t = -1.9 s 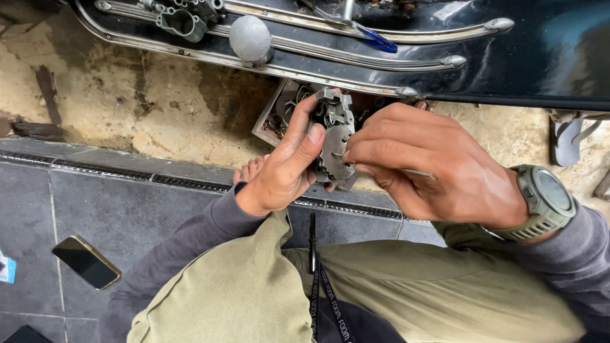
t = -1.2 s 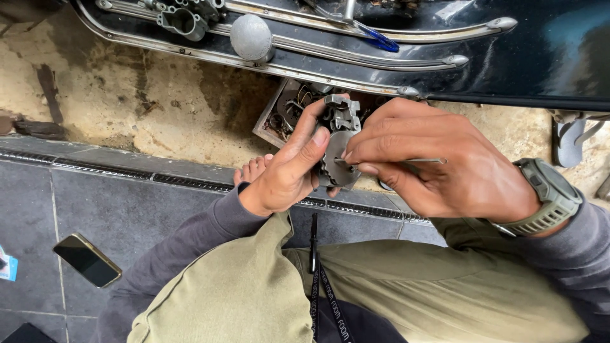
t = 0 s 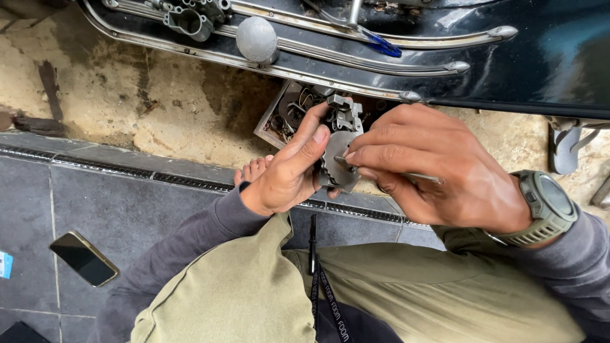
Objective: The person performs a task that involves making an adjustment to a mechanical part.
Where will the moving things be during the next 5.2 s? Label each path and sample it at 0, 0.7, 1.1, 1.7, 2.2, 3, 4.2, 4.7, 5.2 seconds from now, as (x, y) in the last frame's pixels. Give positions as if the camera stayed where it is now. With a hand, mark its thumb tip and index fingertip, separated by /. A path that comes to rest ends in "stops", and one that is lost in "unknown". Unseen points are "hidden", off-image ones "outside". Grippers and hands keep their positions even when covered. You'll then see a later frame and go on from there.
grey metal gear selector with toothed disc: (341, 144) (340, 144) (338, 144) (338, 142) (323, 158) (295, 223) (361, 92) (351, 68) (385, 85)
thin metal rod: (391, 170) (385, 181) (385, 178) (386, 173) (412, 246) (371, 337) (424, 150) (395, 122) (416, 151)
left hand: (324, 133)/(335, 106) (320, 131)/(336, 108) (321, 131)/(336, 106) (322, 132)/(332, 104) (316, 149)/(329, 102) (302, 235)/(318, 166) (339, 78)/(360, 49) (336, 43)/(362, 12) (375, 66)/(405, 33)
right hand: (365, 171)/(351, 161) (368, 173)/(346, 164) (368, 173)/(347, 164) (360, 170)/(353, 161) (378, 245)/(351, 224) outside/(314, 314) (384, 142)/(385, 137) (362, 103)/(366, 97) (388, 131)/(393, 119)

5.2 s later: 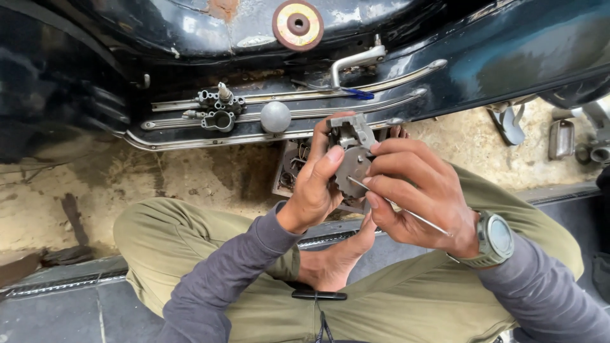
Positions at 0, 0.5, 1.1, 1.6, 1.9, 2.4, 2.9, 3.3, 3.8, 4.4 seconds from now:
grey metal gear selector with toothed disc: (353, 159) (373, 164) (381, 166) (377, 169) stops
thin metal rod: (399, 206) (425, 208) (437, 210) (434, 208) (436, 208) (435, 207) (433, 206) (432, 211) (427, 218) (426, 218)
left hand: (340, 150)/(352, 118) (360, 149)/(372, 122) (367, 156)/(377, 118) (362, 157)/(371, 144) (362, 160)/(387, 169) (358, 167)/(376, 158) (359, 171)/(367, 163) (360, 173)/(368, 158) (359, 173)/(366, 149) (364, 175)/(369, 133)
right hand: (373, 199)/(371, 186) (399, 203)/(395, 190) (408, 201)/(405, 193) (404, 198)/(403, 191) (407, 199)/(404, 189) (407, 199)/(402, 189) (406, 197)/(404, 189) (404, 201)/(402, 195) (401, 210)/(396, 194) (400, 206)/(399, 197)

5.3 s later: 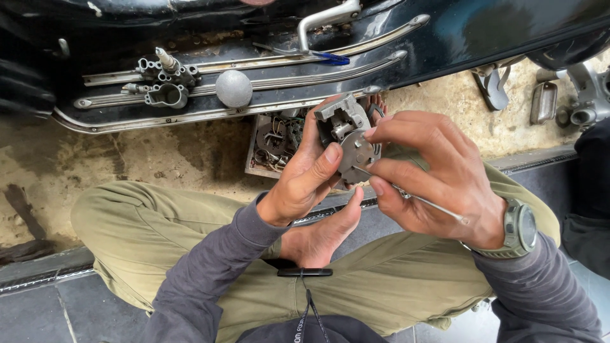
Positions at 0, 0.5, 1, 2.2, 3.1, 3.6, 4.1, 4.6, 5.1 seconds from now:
left hand: (337, 150)/(349, 100) (333, 148)/(341, 96) (335, 148)/(341, 97) (332, 145)/(338, 95) (339, 146)/(343, 101) (336, 140)/(343, 101) (339, 146)/(345, 102) (340, 145)/(346, 106) (340, 145)/(349, 107)

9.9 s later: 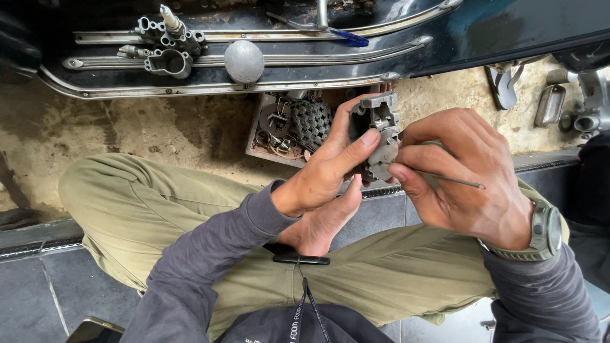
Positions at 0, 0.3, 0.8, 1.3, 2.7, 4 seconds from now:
right hand: (398, 168)/(400, 159) (397, 170)/(400, 160) (398, 169)/(399, 159) (396, 172)/(399, 163) (392, 169)/(397, 166) (386, 170)/(392, 160)

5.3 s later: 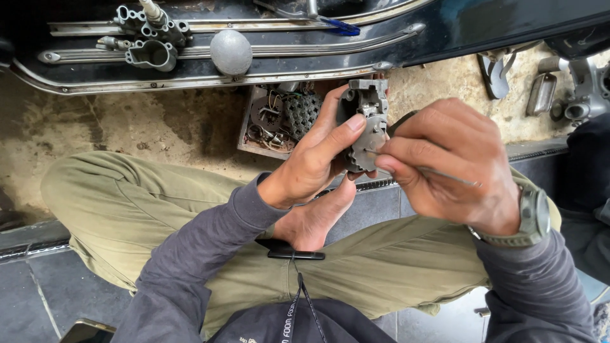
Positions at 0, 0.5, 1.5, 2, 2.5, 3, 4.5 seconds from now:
grey metal gear selector with toothed disc: (367, 128) (368, 128) (366, 125) (361, 124) (358, 121) (358, 121) (350, 108)
thin metal rod: (422, 169) (420, 176) (421, 174) (410, 185) (408, 185) (398, 192) (371, 180)
left hand: (358, 120)/(366, 94) (360, 121)/(369, 91) (352, 115)/(370, 97) (345, 112)/(371, 107) (339, 107)/(373, 116) (341, 110)/(359, 100) (350, 103)/(348, 70)
right hand: (381, 161)/(383, 151) (376, 166)/(383, 159) (379, 166)/(377, 147) (377, 173)/(369, 153) (371, 171)/(368, 146) (363, 175)/(365, 148) (351, 146)/(374, 149)

